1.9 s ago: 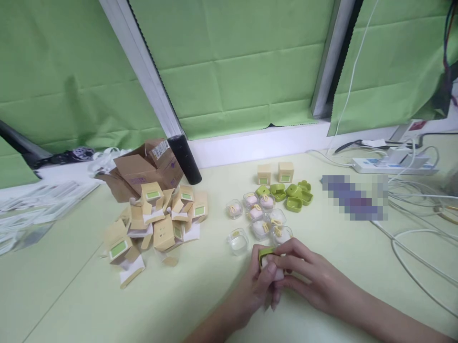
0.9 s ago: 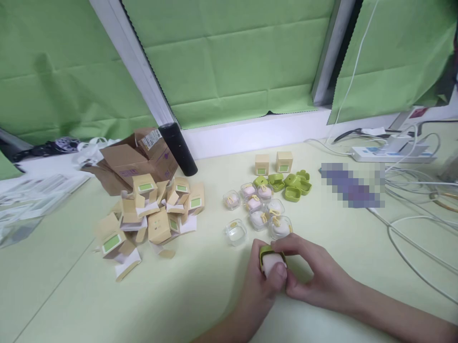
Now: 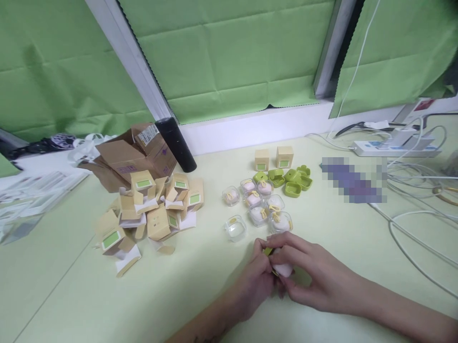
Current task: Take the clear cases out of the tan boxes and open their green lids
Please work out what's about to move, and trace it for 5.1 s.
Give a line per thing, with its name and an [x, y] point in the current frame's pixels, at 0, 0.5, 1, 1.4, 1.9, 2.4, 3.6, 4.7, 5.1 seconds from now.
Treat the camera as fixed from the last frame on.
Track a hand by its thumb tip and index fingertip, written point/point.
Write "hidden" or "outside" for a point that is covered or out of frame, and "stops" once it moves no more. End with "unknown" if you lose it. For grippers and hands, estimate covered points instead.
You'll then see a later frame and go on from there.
green lid: [269, 252] [271, 254] [272, 257] [273, 257] [269, 244] [265, 242] [266, 250] [274, 253] [279, 259]
white rounded gadget: [283, 267] [285, 268] [284, 270] [284, 269] [272, 256] [271, 254] hidden hidden hidden
clear plastic case: [234, 227] [234, 227] [234, 227] [234, 227] [234, 227] [234, 227] [256, 258] [267, 263] [271, 265]
tan box with green label: [195, 193] [195, 193] [195, 193] [195, 193] [195, 193] [195, 193] [195, 193] [210, 196] [213, 198]
left hand: [278, 257]/[273, 252] [283, 257]/[275, 255] [283, 256]/[276, 259] [279, 253]/[276, 262] [287, 266]/[275, 249] [289, 266]/[267, 239] [267, 279]/[253, 248] [215, 201]/[206, 191] [221, 200]/[207, 190]
right hand: [288, 280]/[272, 272] [291, 281]/[281, 283] [290, 280]/[281, 285] [291, 282]/[285, 290] [290, 269]/[271, 232] [285, 263]/[267, 231] [269, 266]/[259, 243] [275, 276]/[262, 261] [288, 277]/[265, 265]

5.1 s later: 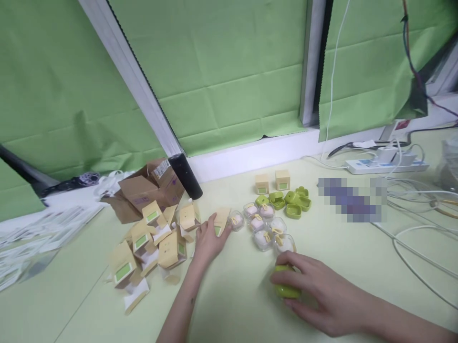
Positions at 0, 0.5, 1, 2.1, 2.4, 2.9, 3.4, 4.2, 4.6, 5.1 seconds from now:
green lid: [286, 282] [285, 283] [280, 289] [265, 284] [256, 294] [253, 297] [291, 232] hidden hidden hidden
clear plastic case: [280, 291] [273, 289] [272, 297] [253, 296] [252, 302] [250, 305] [291, 245] hidden hidden hidden
tan box with green label: [220, 223] [217, 220] [212, 216] [215, 216] [217, 217] [217, 217] [257, 251] [274, 259] [253, 242] [260, 247]
left hand: [228, 225]/[214, 215] [223, 223]/[207, 212] [217, 217]/[202, 204] [223, 216]/[209, 205] [222, 217]/[210, 206] [222, 216]/[211, 205] [251, 240]/[253, 221] [267, 241]/[273, 236] [245, 230]/[253, 230] [254, 235]/[264, 233]
right hand: [296, 302]/[272, 289] [290, 298]/[271, 281] [283, 306]/[266, 286] [266, 301]/[251, 280] [258, 307]/[240, 291] [255, 323]/[238, 298] [282, 238]/[275, 225] [284, 224]/[277, 240] [289, 308]/[261, 289] [278, 276]/[268, 276]

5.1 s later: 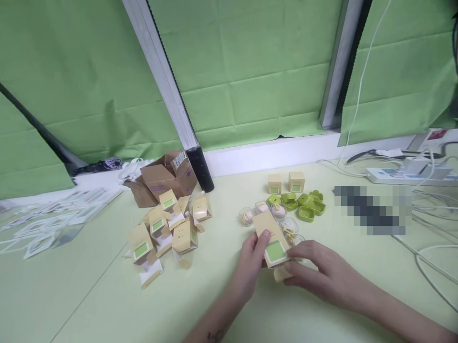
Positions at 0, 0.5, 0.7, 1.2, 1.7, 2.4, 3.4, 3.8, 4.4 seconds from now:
tan box with green label: [273, 243] [277, 252] [280, 269] [289, 276] [292, 279] [259, 190] stops
tan box with green label: [201, 208] [201, 208] [201, 208] [201, 208] [201, 208] [201, 208] [252, 237] [247, 256] [248, 257]
small yellow loop strap: hidden hidden hidden [289, 237] [289, 237] [289, 237] [290, 237] [291, 236] [312, 222]
left hand: [269, 230]/[277, 231] [283, 249]/[275, 234] [285, 269]/[272, 243] [297, 302]/[278, 261] [302, 305]/[284, 266] [262, 255]/[259, 249] [260, 239]/[242, 225] [249, 246]/[241, 221] [295, 254]/[290, 236]
right hand: [291, 272]/[281, 271] [292, 276]/[286, 244] [299, 300]/[288, 244] [295, 265]/[284, 253] [295, 291]/[281, 265] [247, 186]/[247, 181] [276, 235]/[263, 222] [297, 243]/[297, 241] [317, 216]/[315, 221]

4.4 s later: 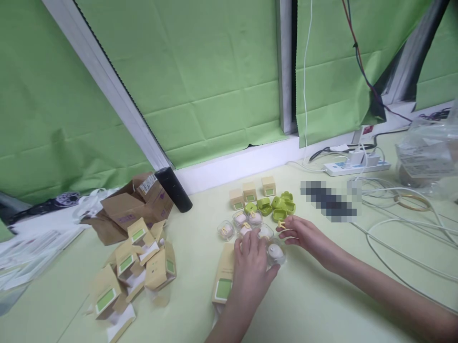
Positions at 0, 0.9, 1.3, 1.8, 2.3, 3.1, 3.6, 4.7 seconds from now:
clear plastic case: [276, 255] [288, 253] [227, 229] [212, 253] stops
white rounded gadget: [275, 252] [290, 250] [297, 239] [288, 246] [272, 251] [276, 284] [274, 279] [278, 285]
green lid: [279, 215] [279, 215] [279, 215] [279, 215] [279, 215] [285, 258] [282, 255] [291, 260]
small yellow loop strap: [283, 226] [285, 225] [286, 225] [279, 229] [275, 225] [307, 236] [290, 245] hidden
left hand: [273, 261]/[267, 245] [287, 266]/[298, 238] [238, 231]/[234, 206] [219, 250]/[211, 235] [282, 262]/[277, 246] [265, 250]/[280, 254] [266, 253]/[277, 255] [281, 261]/[285, 261]
right hand: [284, 221]/[284, 226] [282, 234]/[282, 235] [287, 224]/[288, 231] [280, 227]/[281, 236] [275, 226]/[277, 228] [301, 237]/[313, 242] [283, 250]/[285, 250] [287, 258]/[290, 265]

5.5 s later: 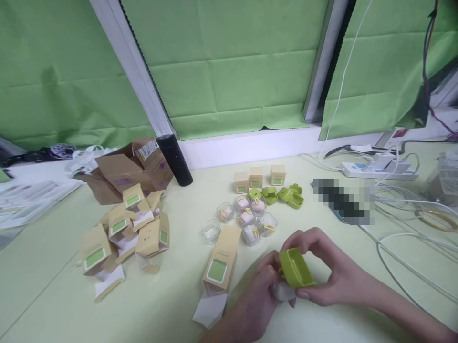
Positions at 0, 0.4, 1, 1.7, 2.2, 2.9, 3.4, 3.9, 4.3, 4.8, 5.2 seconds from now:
white rounded gadget: [284, 291] [279, 268] [270, 247] [274, 251] [286, 262] [279, 269] [272, 258] [271, 256] [274, 260] [276, 257] [281, 266]
green lid: [296, 268] [312, 242] [288, 248] [291, 256] [298, 269] [290, 271] [272, 248] [272, 246] [272, 248] [281, 247] [281, 248]
small yellow loop strap: hidden [308, 244] [303, 246] [303, 254] [302, 261] [302, 270] hidden hidden hidden hidden hidden
left hand: [285, 278]/[287, 270] [271, 258]/[277, 250] [269, 242]/[263, 226] [274, 246]/[269, 240] [279, 251]/[280, 247] [284, 260]/[289, 255] [280, 257]/[275, 239] [281, 258]/[272, 241] [286, 259]/[276, 242] [289, 268]/[281, 243] [297, 281]/[288, 255]
right hand: [299, 293]/[302, 261] [306, 260]/[296, 228] [296, 259]/[279, 237] [295, 263]/[281, 241] [294, 272]/[277, 254] [287, 282]/[273, 259] [289, 269]/[281, 266] [288, 268]/[284, 261] [288, 269]/[288, 259] [294, 264]/[284, 246] [292, 260]/[283, 249]

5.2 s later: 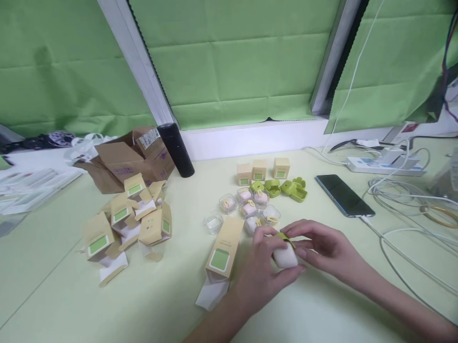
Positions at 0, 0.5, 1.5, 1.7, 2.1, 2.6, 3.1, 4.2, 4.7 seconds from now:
white rounded gadget: [285, 256] [288, 262] [286, 261] [286, 262] [282, 251] [289, 246] [300, 251] [288, 244] [319, 231]
green lid: [285, 239] [281, 245] [277, 248] [278, 249] [280, 239] [280, 248] [289, 252] [275, 240] [285, 246]
left hand: [300, 271]/[292, 246] [292, 271]/[298, 257] [288, 269]/[290, 264] [291, 266]/[293, 263] [286, 264]/[290, 246] [296, 267]/[288, 239] [308, 272]/[301, 248] [286, 247]/[281, 229] [281, 235]/[287, 235]
right hand: [296, 251]/[287, 240] [301, 260]/[288, 238] [296, 260]/[295, 252] [298, 262]/[293, 259] [292, 255]/[292, 247] [296, 258]/[286, 240] [299, 258]/[310, 248] [291, 255]/[281, 239] [313, 238]/[311, 224]

